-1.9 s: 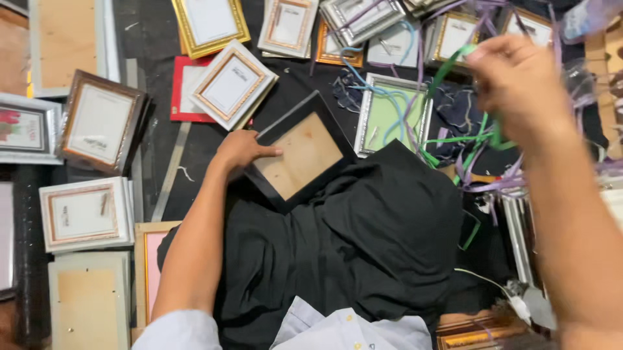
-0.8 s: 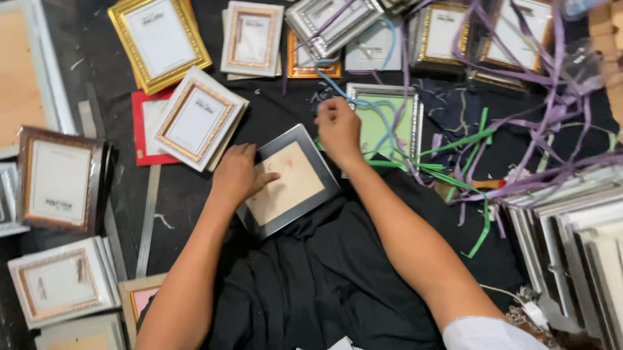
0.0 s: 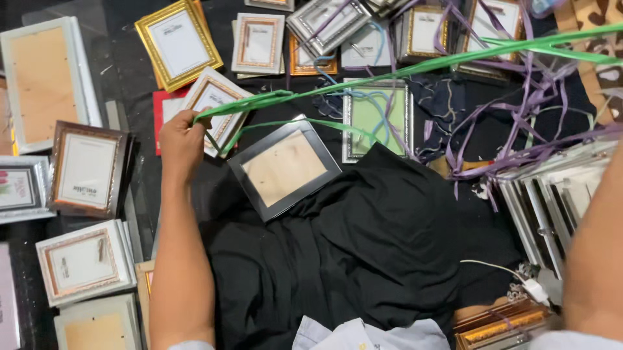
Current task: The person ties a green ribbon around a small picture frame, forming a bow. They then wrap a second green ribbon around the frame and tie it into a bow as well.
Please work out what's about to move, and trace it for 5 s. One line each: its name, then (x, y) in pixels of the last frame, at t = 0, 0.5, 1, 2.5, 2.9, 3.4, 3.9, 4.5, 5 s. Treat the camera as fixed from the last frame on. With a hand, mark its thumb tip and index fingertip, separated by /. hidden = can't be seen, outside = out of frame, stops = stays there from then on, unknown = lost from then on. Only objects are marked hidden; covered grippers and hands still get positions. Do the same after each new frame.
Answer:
green ribbon: (389, 76) (333, 86) (320, 126) (275, 117) (279, 114) (286, 129) (286, 141) (284, 133) (283, 144)
left hand: (201, 113)/(203, 122) (170, 114)/(174, 137) (208, 121)/(219, 139) (279, 116)/(280, 122) (287, 119)/(282, 112) (284, 125)/(283, 125) (288, 145)/(284, 144) (288, 139)/(286, 139) (287, 148)/(284, 152)

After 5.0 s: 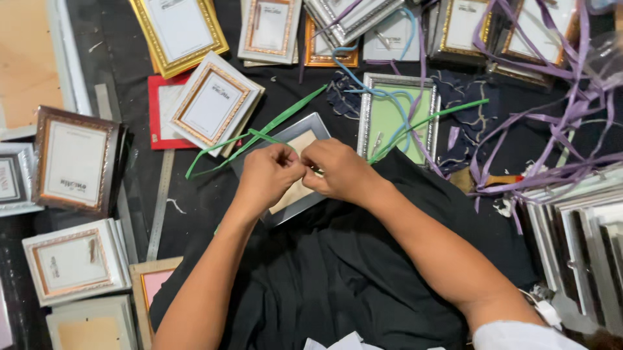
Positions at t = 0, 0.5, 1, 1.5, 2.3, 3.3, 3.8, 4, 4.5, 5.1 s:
green ribbon: (297, 160) (290, 152) (278, 147) (295, 156) (299, 159) (299, 150) (299, 169) (299, 178) (299, 156) (299, 152)
left hand: (301, 165)/(297, 169) (298, 164)/(292, 170) (294, 166)/(290, 165) (293, 160)/(295, 157) (298, 159)/(297, 158) (301, 155)/(297, 152) (301, 162)/(296, 165) (302, 168)/(298, 172) (303, 168)/(299, 169) (300, 157)/(300, 158)
right hand: (301, 168)/(310, 167) (296, 173)/(304, 165) (296, 166)/(305, 164) (305, 161)/(301, 161) (308, 160)/(300, 165) (310, 150)/(303, 155) (299, 160)/(303, 158) (301, 164)/(309, 163) (305, 168)/(308, 162) (307, 159)/(306, 158)

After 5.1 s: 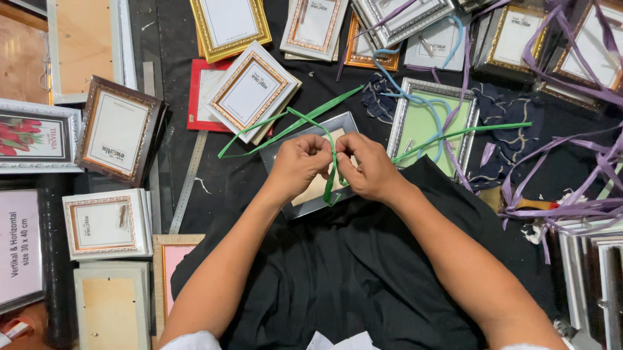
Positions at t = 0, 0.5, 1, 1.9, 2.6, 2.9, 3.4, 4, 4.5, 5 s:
green ribbon: (332, 148) (334, 146) (334, 145) (335, 138) (327, 136) (335, 98) (332, 100) (335, 108) (314, 133) (305, 135)
left hand: (332, 154)/(332, 154) (331, 152)/(334, 153) (329, 149)/(330, 153) (321, 142)/(325, 146) (320, 143)/(315, 144) (249, 121)/(252, 123) (166, 110)/(158, 96) (203, 118)/(118, 108) (327, 132)/(329, 130) (314, 140)/(315, 137)
right hand: (340, 156)/(339, 155) (339, 153)/(340, 152) (340, 148)/(341, 145) (343, 144)/(343, 139) (358, 122)/(353, 128) (471, 74)/(458, 87) (586, 67)/(552, 64) (431, 96)/(437, 92) (399, 104)/(404, 103) (397, 105)/(400, 104)

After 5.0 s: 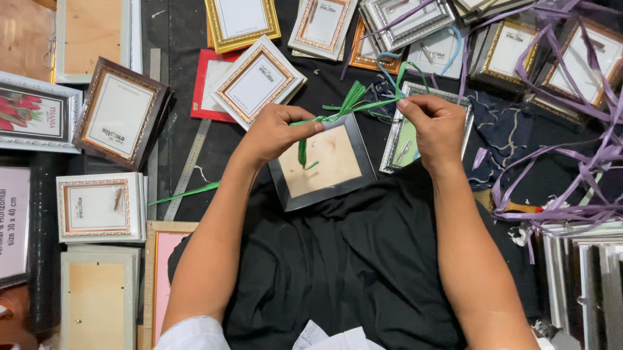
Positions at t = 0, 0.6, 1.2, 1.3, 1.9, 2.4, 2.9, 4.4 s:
green ribbon: (311, 122) (303, 103) (339, 118) (340, 110) (346, 126) (339, 129) (353, 118) (337, 149)
left hand: (321, 126)/(322, 124) (295, 93)/(303, 97) (329, 112)/(339, 117) (333, 123)/(332, 126) (354, 136)/(349, 122) (343, 133)/(342, 127) (347, 129)/(352, 114) (335, 114)/(332, 106)
right hand: (400, 99)/(403, 99) (400, 100)/(409, 89) (363, 125)/(360, 122) (360, 127)/(352, 122) (359, 127)/(354, 122) (360, 123)/(359, 115) (363, 128)/(361, 120) (346, 151)/(343, 142)

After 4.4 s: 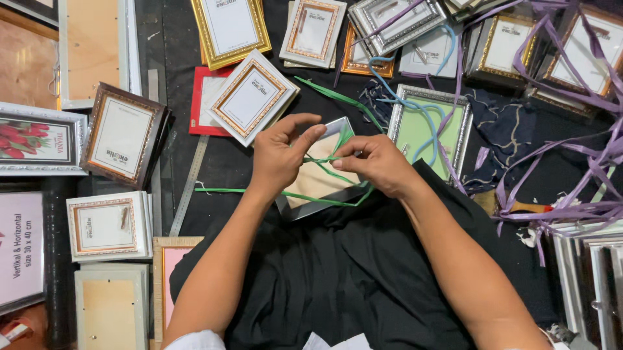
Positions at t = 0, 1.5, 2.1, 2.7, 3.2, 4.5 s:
green ribbon: (326, 161) (250, 71) (272, 67) (247, 124) (271, 93) (313, 53)
green ribbon: hidden (475, 117) (456, 93) (484, 104) stops
left hand: (321, 128)/(318, 120) (179, 94)/(172, 70) (201, 97)/(209, 91) (109, 109)/(116, 105) (137, 102)/(145, 91) (282, 128)/(283, 118)
right hand: (335, 163)/(332, 154) (600, 98)/(608, 109) (471, 100)/(549, 66) (375, 158)/(374, 160) (363, 149)/(375, 157) (390, 102)/(384, 98)

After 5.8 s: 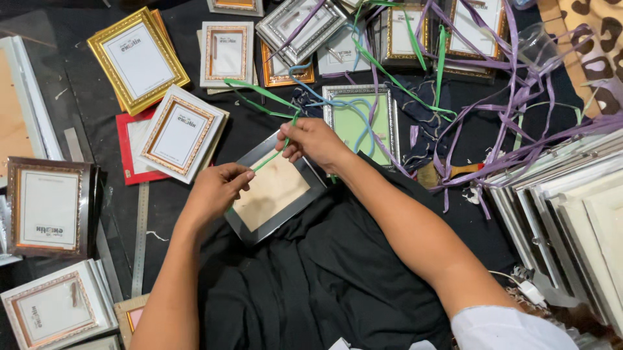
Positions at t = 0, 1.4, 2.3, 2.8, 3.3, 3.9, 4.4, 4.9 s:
green ribbon: (277, 151) (199, 95) (199, 95) (199, 95) (199, 95) (199, 95) (211, 91) (250, 134)
green ribbon: (404, 89) (211, 170) (257, 135) (364, 129) (458, 124) (366, 102) (360, 109) (395, 104)
left hand: (253, 175)/(252, 176) (97, 151)/(111, 161) (24, 235)/(29, 220) (42, 177)/(69, 180) (149, 156)/(134, 133) (164, 149)/(146, 126) (166, 137)/(162, 134) (211, 147)/(210, 153)
right hand: (282, 125)/(277, 134) (256, 169)/(252, 157) (436, 63)/(440, 52) unknown

